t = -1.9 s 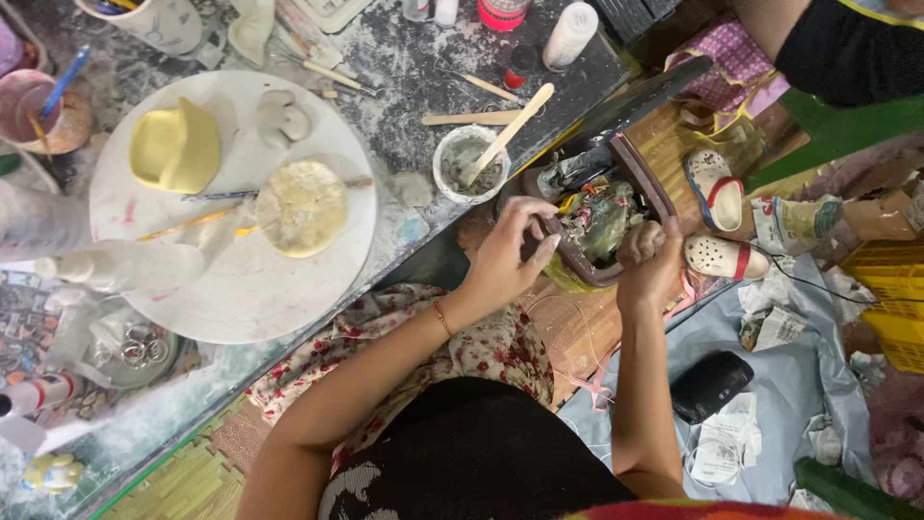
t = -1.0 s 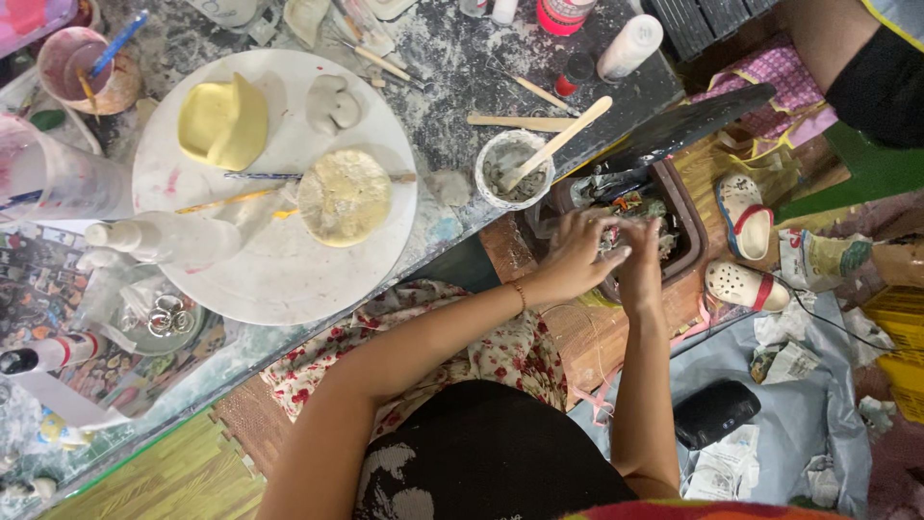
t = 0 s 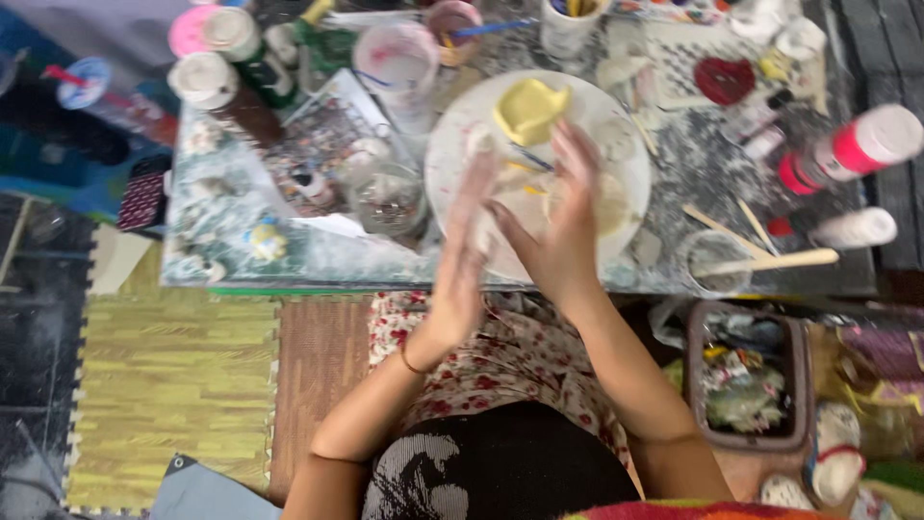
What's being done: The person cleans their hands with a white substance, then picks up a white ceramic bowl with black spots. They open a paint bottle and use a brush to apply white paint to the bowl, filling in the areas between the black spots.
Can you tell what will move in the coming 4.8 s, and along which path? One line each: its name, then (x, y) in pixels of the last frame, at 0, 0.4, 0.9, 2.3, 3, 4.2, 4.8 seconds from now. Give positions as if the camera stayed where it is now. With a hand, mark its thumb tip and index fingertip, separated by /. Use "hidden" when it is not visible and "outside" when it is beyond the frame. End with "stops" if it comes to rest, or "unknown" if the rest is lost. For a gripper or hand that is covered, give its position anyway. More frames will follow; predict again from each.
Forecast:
white bowl with black spots and pink inside: (195, 32) (195, 32) (195, 32) (195, 32) outside (270, 142) (453, 187)
clear spray bottle: (481, 156) (643, 118) (680, 162) hidden hidden (637, 139) (637, 139)
left hand: (479, 250)/(479, 180) (451, 192)/(440, 129) (501, 200)/(497, 134) (125, 96)/(47, 64) (179, 92)/(91, 53) (175, 174)/(194, 78) (430, 254)/(385, 135)
right hand: (505, 217)/(564, 161) (599, 148)/(654, 84) (641, 177)/(729, 104) (141, 22)/(177, 1) (138, 36)/(134, 15) (330, 216)/(128, 41) (477, 254)/(419, 88)

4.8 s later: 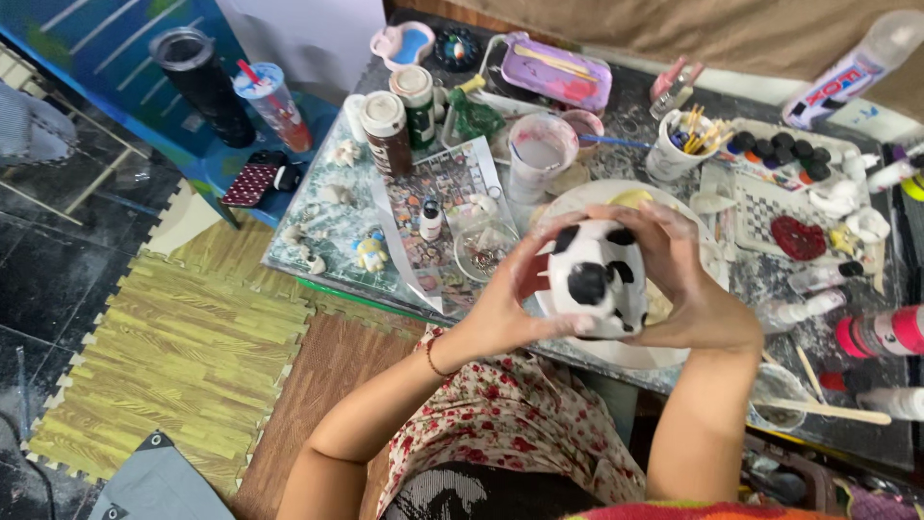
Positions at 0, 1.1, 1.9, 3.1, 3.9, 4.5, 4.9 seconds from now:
white bowl with black spots and pink inside: (593, 279) (622, 310) (695, 324) (734, 352) (641, 333) (648, 333) (648, 333)
left hand: (584, 331)/(578, 220) (636, 360)/(594, 254) (560, 288)/(549, 291) (586, 316)/(580, 250) (560, 295)/(553, 293) (510, 279)/(532, 238) (426, 200)/(428, 186)
right hand: (616, 347)/(644, 203) (608, 376)/(687, 285) (787, 334)/(716, 283) (724, 375)/(821, 344) (614, 350)/(669, 310) (594, 266)/(594, 233) (649, 213)/(651, 194)

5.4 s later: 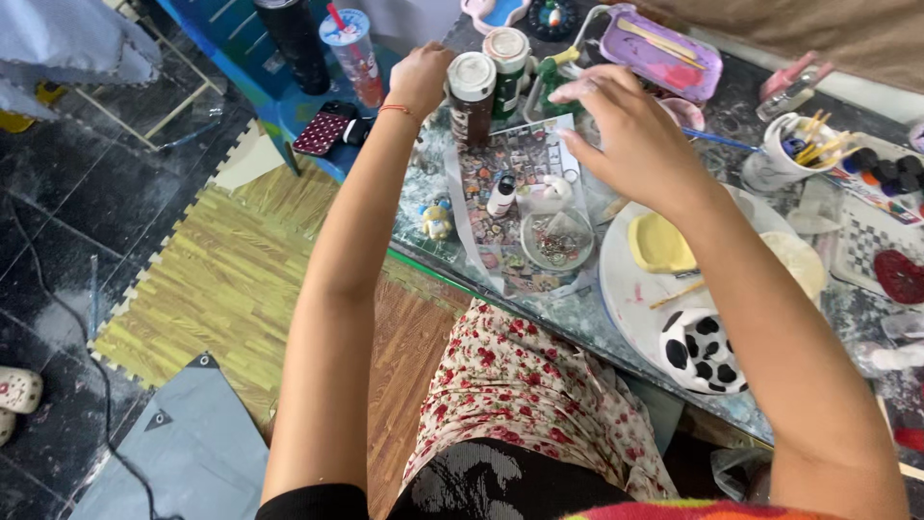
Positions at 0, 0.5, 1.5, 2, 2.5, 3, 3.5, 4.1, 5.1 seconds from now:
small white paint bottle: (456, 82) (457, 90) (660, 345) (588, 312) (547, 295) (522, 282) stops
white paint bottle cap: (456, 72) (457, 82) (659, 333) (587, 303) (548, 288) (516, 268) (495, 265) stops
blue-handled paintbrush: (634, 141) (634, 141) (634, 141) (634, 141) (634, 141) hidden hidden hidden (803, 163)
left hand: (439, 74)/(454, 57) (465, 105)/(451, 58) (659, 358)/(699, 310) (601, 329)/(592, 283) (542, 310)/(560, 251) (545, 280)/(515, 251) (504, 265)/(508, 229) (512, 261)/(516, 234) (628, 303)/(651, 287)
right hand: (566, 140)/(564, 100) (540, 173)/(551, 96) (650, 370)/(657, 320) (589, 332)/(613, 290) (543, 312)/(568, 276) (530, 295)/(542, 268) (532, 290)/(564, 254) (640, 130)/(645, 128) (876, 191)/(877, 191)

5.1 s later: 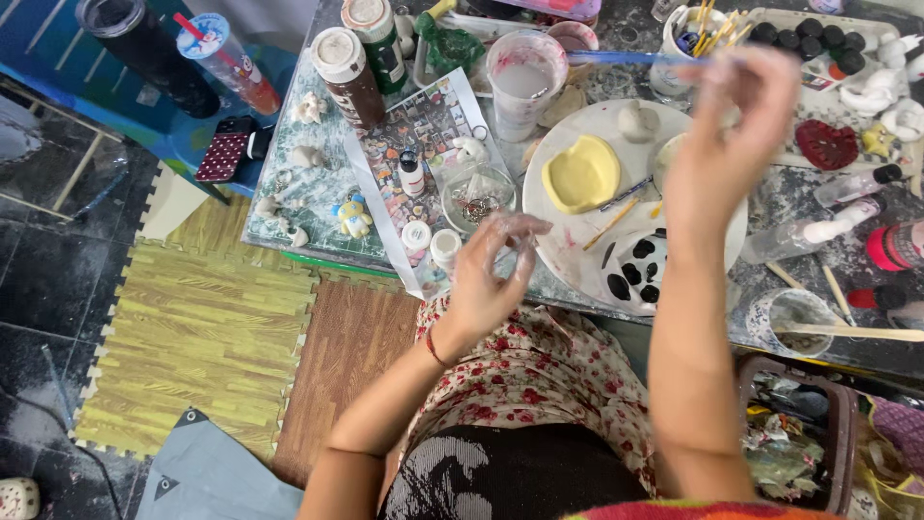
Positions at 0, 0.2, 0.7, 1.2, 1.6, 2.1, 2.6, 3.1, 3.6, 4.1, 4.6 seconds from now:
blue-handled paintbrush: (642, 58) (561, 56) (649, 234) (721, 382) (760, 420) (757, 448) (752, 452) (736, 450) (743, 443) (739, 433) (789, 445)
crumpled white tissue: hidden hidden hidden hidden (847, 459) (828, 479) (776, 438) (790, 448) (824, 453) (872, 478) hidden
left hand: (529, 245)/(542, 223) (502, 185)/(512, 160) (582, 252)/(595, 240) (788, 440)/(806, 431) (737, 424)/(744, 420) (725, 444)/(725, 445) (730, 448)/(739, 439) (716, 446)/(728, 438) (713, 439)/(717, 429) (704, 430)/(700, 429) (747, 451)/(737, 453)
right hand: (714, 67)/(716, 67) (612, 33)/(617, 21) (822, 171)/(815, 179) (751, 449)/(744, 446) (815, 454)/(812, 453) (819, 472)/(824, 477) (764, 465)/(766, 460) (779, 466)/(782, 461) (813, 468)/(817, 464) (869, 487)/(874, 485) (792, 444)/(815, 442)

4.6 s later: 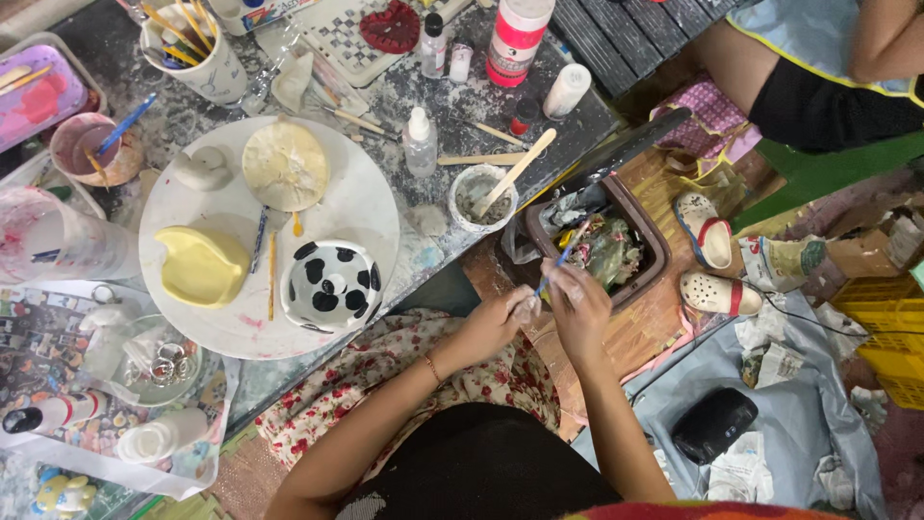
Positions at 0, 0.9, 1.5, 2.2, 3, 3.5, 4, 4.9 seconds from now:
small white paint bottle: (169, 433) (169, 433) (169, 433) (179, 439) (159, 445) (143, 446) (144, 443) (181, 439)
white paint bottle cap: (140, 443) (140, 443) (140, 443) (140, 443) (140, 443) (138, 447) (151, 433) (163, 448)
blue-handled paintbrush: (557, 266) (441, 336) (242, 390) (151, 478) (207, 396) (241, 375) (259, 363) (348, 304)
left hand: (533, 308)/(533, 312) (337, 371)/(333, 356) (157, 475)/outside (198, 453)/(102, 482) (190, 453)/(85, 485) (145, 477)/(70, 483) (143, 470)/(69, 468) (153, 471)/(63, 480)
right hand: (545, 276)/(548, 266) (466, 345)/(458, 335) (243, 388)/(244, 373) (151, 481)/(136, 479) (198, 393)/(211, 387) (233, 364)/(251, 359) (260, 353)/(278, 344) (363, 303)/(363, 301)

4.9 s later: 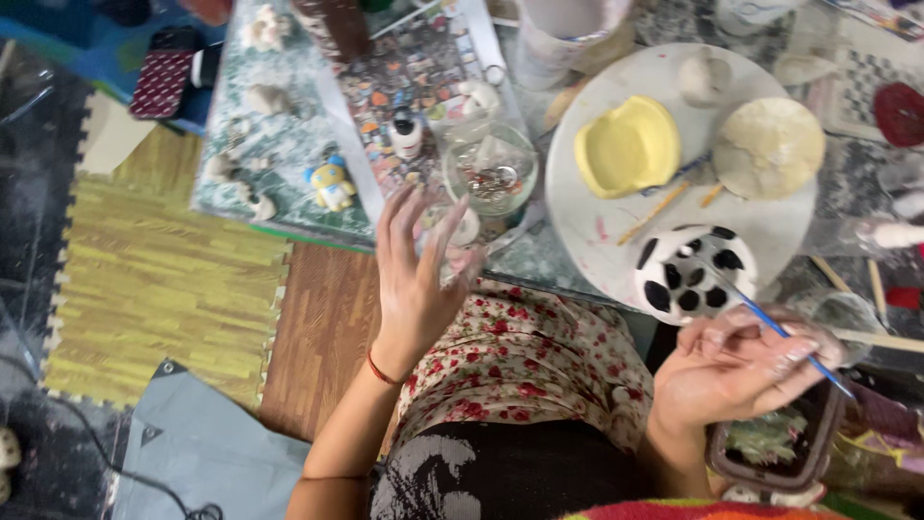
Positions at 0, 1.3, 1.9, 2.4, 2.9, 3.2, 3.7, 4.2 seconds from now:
white bowl with black spots and pink inside: (694, 273) (749, 281) (739, 281) (743, 285) (737, 284) (732, 285) (734, 286) (741, 284)
blue-handled paintbrush: (768, 321) (852, 384) (844, 388) (811, 432) (815, 454) (817, 451) (794, 443) (810, 459)
left hand: (471, 254)/(458, 208) (746, 346)/(768, 211) (755, 345)/(741, 215) (747, 351)/(747, 224) (742, 351)/(737, 223) (735, 353)/(732, 221) (736, 352)/(731, 222) (748, 347)/(742, 218)
right hand: (807, 345)/(783, 333) (899, 405)/(877, 391) (893, 413)/(872, 387) (823, 444)/(827, 427) (842, 467)/(834, 442) (842, 472)/(844, 449) (805, 446)/(806, 433) (804, 446)/(801, 431)

